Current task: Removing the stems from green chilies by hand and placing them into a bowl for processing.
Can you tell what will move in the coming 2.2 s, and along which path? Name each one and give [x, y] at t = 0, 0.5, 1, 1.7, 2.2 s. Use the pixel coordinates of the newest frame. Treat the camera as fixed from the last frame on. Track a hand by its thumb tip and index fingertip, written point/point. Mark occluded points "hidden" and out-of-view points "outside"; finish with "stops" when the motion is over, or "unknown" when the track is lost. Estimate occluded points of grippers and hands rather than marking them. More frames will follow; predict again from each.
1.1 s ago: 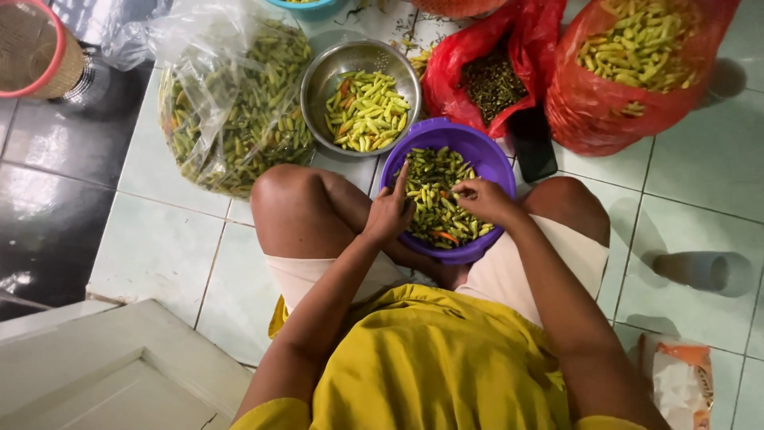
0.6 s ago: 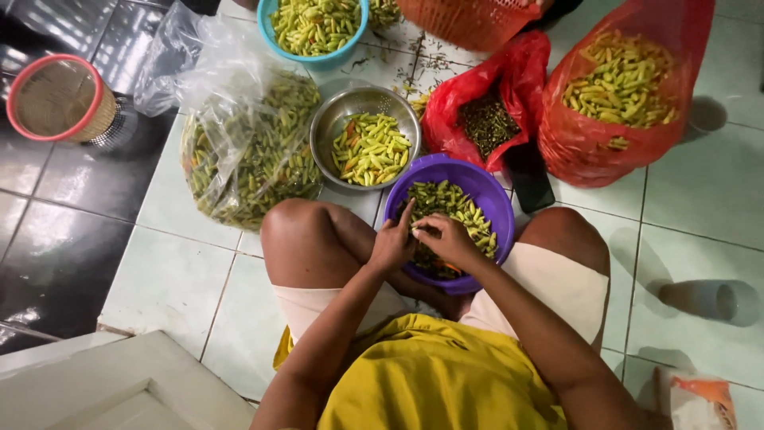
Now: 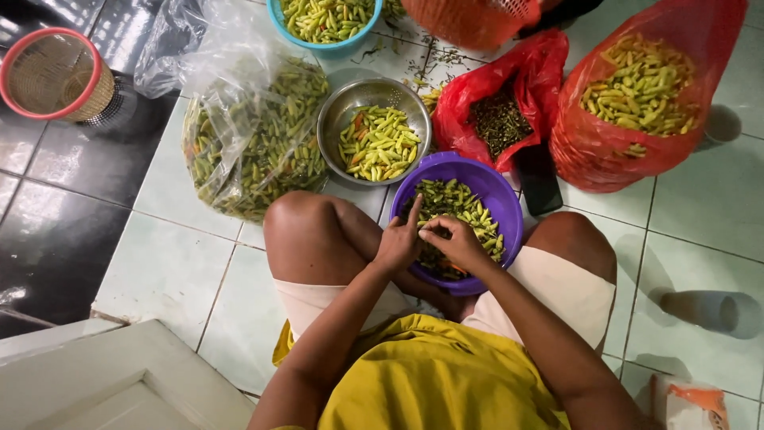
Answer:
small green chili: hidden hidden hidden [452, 218] [423, 217]
left hand: [416, 237]/[419, 196] [416, 234]/[416, 194] [411, 229]/[403, 193] [417, 232]/[414, 193] [417, 228]/[417, 189]
right hand: [422, 236]/[423, 232] [461, 196]/[456, 200] [464, 199]/[462, 185] [453, 219]/[451, 213] [432, 217]/[425, 208]

